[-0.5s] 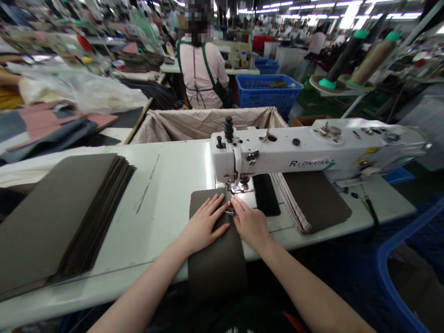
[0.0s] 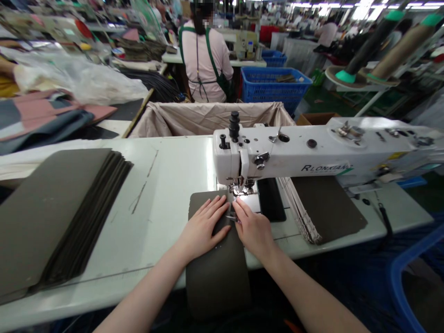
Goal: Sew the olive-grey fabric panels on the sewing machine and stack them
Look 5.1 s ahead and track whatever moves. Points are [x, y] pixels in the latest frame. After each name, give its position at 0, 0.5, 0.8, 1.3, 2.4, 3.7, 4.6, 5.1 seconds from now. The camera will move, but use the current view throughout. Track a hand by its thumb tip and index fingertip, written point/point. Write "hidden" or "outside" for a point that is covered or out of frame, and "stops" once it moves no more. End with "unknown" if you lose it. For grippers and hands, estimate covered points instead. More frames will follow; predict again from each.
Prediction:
olive-grey fabric panel: [216, 248] [215, 246] [213, 246] [215, 241] [212, 207] [205, 169] [205, 168] [208, 172]
left hand: [229, 227]/[232, 205] [229, 226]/[232, 204] [227, 224]/[231, 204] [222, 221]/[229, 207] [221, 220]/[228, 206] [222, 215]/[225, 196] [222, 215]/[224, 195] [223, 215]/[220, 192]

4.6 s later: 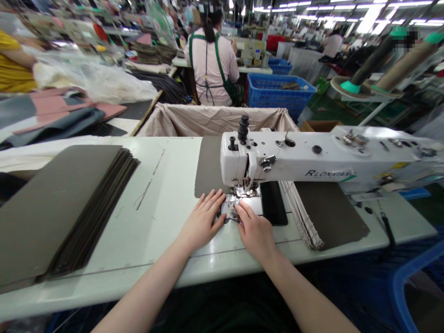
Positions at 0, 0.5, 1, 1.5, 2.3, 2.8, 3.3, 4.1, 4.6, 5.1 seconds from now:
olive-grey fabric panel: [211, 168] [211, 170] [200, 213] [188, 253] [206, 248] [200, 250] [36, 209] [53, 205] stops
olive-grey fabric panel: [329, 210] [329, 210] [329, 210] [329, 210] [329, 210] [329, 210] [331, 213] [236, 311] [204, 256] [217, 251]
metal thread snips: [235, 218] [234, 218] [237, 218] [277, 290] [279, 272] [301, 278] [342, 263] [267, 232] [236, 219] [236, 218]
left hand: [225, 215]/[227, 196] [226, 216]/[224, 193] [207, 211]/[200, 197] [201, 257]/[212, 233] [217, 273]/[223, 237] [186, 269]/[184, 262] outside [237, 283]/[225, 232] [206, 247]/[214, 223] [227, 229]/[231, 206]
right hand: [241, 222]/[236, 206] [240, 222]/[237, 206] [242, 223]/[237, 204] [273, 293]/[273, 295] [280, 278]/[278, 283] [301, 286]/[298, 278] [337, 256]/[339, 233] outside [242, 221]/[238, 203] [242, 221]/[237, 203]

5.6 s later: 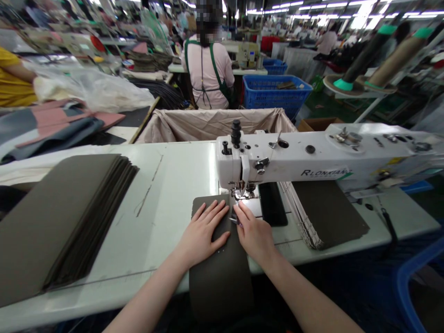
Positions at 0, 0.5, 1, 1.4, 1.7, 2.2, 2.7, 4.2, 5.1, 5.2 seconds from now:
olive-grey fabric panel: [219, 253] [218, 252] [218, 250] [217, 244] [216, 237] [214, 218] [212, 198] [208, 173] stops

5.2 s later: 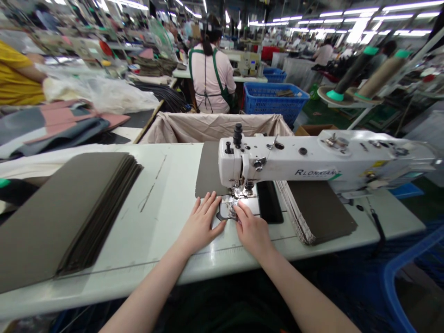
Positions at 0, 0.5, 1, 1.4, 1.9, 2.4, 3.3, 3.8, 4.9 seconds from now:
olive-grey fabric panel: [210, 172] [207, 191] [185, 272] [216, 260] [214, 262] [222, 265] [12, 220] hidden [83, 204]
olive-grey fabric panel: [319, 206] [319, 206] [319, 206] [319, 206] [319, 206] [319, 206] [320, 205] [319, 204] [191, 249]
metal thread snips: [234, 217] [234, 217] [268, 251] [280, 274] [281, 269] [276, 263] [332, 246] [328, 242] [321, 236]
left hand: [223, 221]/[223, 198] [211, 205]/[205, 190] [172, 277]/[185, 252] [205, 262]/[219, 244] [269, 267]/[268, 265] [272, 278]/[270, 278] outside/[14, 195] unknown
right hand: [240, 222]/[235, 207] [239, 222]/[236, 207] [265, 253]/[260, 252] [280, 282]/[280, 284] [285, 279]/[285, 278] [283, 270]/[282, 275] [326, 248]/[325, 223] [331, 244]/[323, 225] [327, 239]/[316, 220]

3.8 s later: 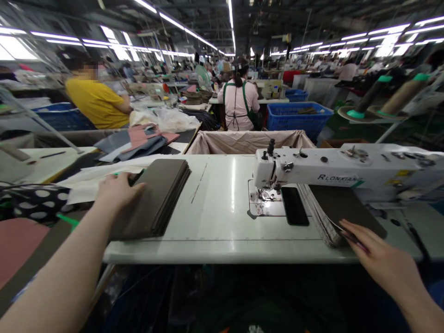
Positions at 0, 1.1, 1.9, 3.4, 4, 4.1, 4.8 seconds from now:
olive-grey fabric panel: [343, 209] [227, 236] [240, 238] [248, 240] [248, 238] [248, 236] [245, 222]
metal thread snips: [351, 238] [345, 233] [264, 216] stops
right hand: [354, 239]/[346, 223] [351, 236]/[339, 219] [269, 218]/[264, 205] stops

